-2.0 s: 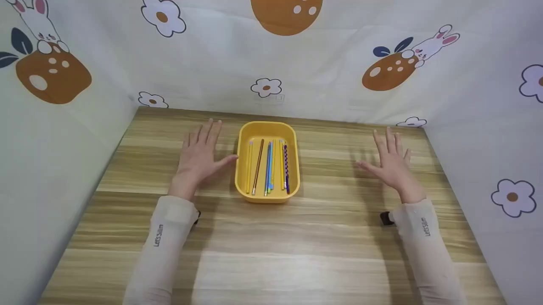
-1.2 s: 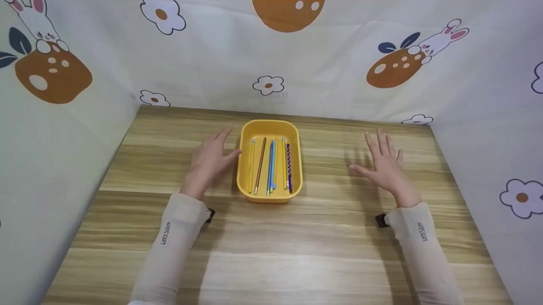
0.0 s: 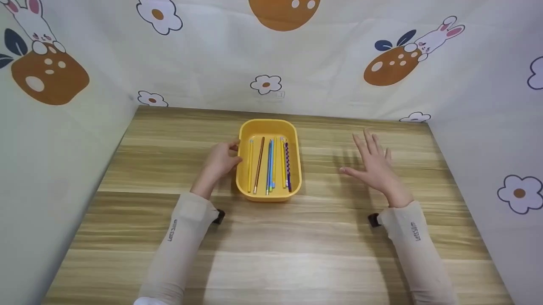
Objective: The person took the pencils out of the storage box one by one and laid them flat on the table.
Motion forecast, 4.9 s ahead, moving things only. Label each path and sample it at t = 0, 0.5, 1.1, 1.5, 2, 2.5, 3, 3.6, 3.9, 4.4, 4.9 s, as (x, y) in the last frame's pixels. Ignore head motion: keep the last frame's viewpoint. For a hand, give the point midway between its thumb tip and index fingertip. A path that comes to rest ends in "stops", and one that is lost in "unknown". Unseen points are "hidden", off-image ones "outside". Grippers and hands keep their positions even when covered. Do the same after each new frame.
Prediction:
yellow plastic storage box: (268, 160) (271, 160) (272, 161) (272, 161) (272, 161) (272, 161) (272, 161) (273, 162) (275, 163) stops
left hand: (238, 151) (239, 151) (240, 152) (240, 152) (240, 152) (240, 152) (241, 153) (241, 153) (243, 155) (246, 157) (247, 158)

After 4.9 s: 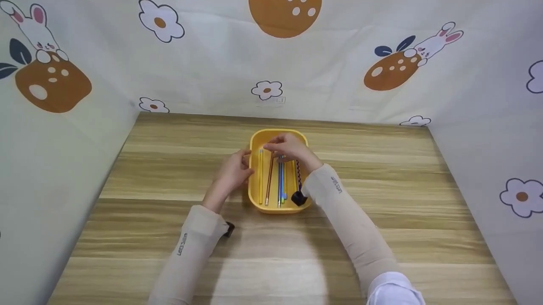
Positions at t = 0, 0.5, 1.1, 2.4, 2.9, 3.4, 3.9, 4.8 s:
red-brown pencil: (270, 176) (270, 176) (270, 176) (271, 171) (276, 168) (278, 162) (282, 157) (295, 152)
right hand: (263, 149) (267, 159) (266, 161) (267, 169) (268, 162) (271, 154) (275, 148) (289, 141)

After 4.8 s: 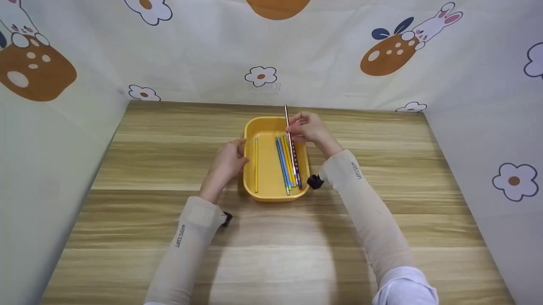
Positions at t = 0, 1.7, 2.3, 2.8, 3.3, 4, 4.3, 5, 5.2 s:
red-brown pencil: (290, 139) (318, 139) (325, 147) (336, 154) (342, 162) (340, 164) (337, 164) (332, 163) (332, 163)
right hand: (284, 129) (314, 129) (322, 138) (331, 145) (335, 151) (334, 154) (334, 152) (326, 134) (318, 132)

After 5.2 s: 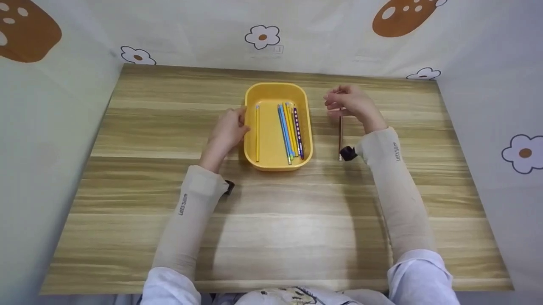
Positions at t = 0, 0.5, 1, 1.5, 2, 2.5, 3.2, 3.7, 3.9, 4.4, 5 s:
yellow pencil with blue eraser: (258, 134) (258, 134) (258, 134) (258, 134) (258, 134) (258, 134) (257, 133) (261, 132) (262, 132) (266, 121) (299, 100)
right hand: (323, 99) (298, 97) (274, 101) (260, 105) (255, 117) (252, 124) (252, 126) (254, 126) (255, 125) (261, 111) (296, 88)

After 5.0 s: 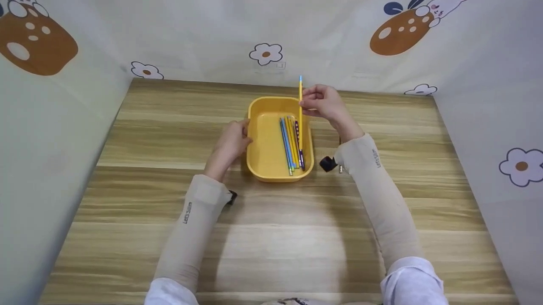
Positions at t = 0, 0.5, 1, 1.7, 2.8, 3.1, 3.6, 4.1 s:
yellow pencil with blue eraser: (300, 113) (330, 119) (348, 129) (356, 138) (344, 142) (344, 142) (343, 137) (343, 137)
right hand: (297, 102) (327, 109) (346, 120) (351, 133) (342, 140) (342, 139) (343, 135) (339, 130)

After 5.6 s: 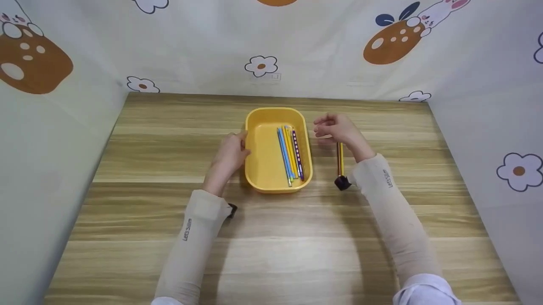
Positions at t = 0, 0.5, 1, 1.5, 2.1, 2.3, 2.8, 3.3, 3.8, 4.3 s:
gray-blue pencil: (284, 157) (284, 157) (284, 157) (284, 157) (284, 157) (283, 158) (278, 158) (259, 158) stops
right hand: (312, 128) (304, 129) (292, 128) (277, 130) (272, 142) (274, 146) (276, 151) (265, 151) (251, 152) (253, 152)

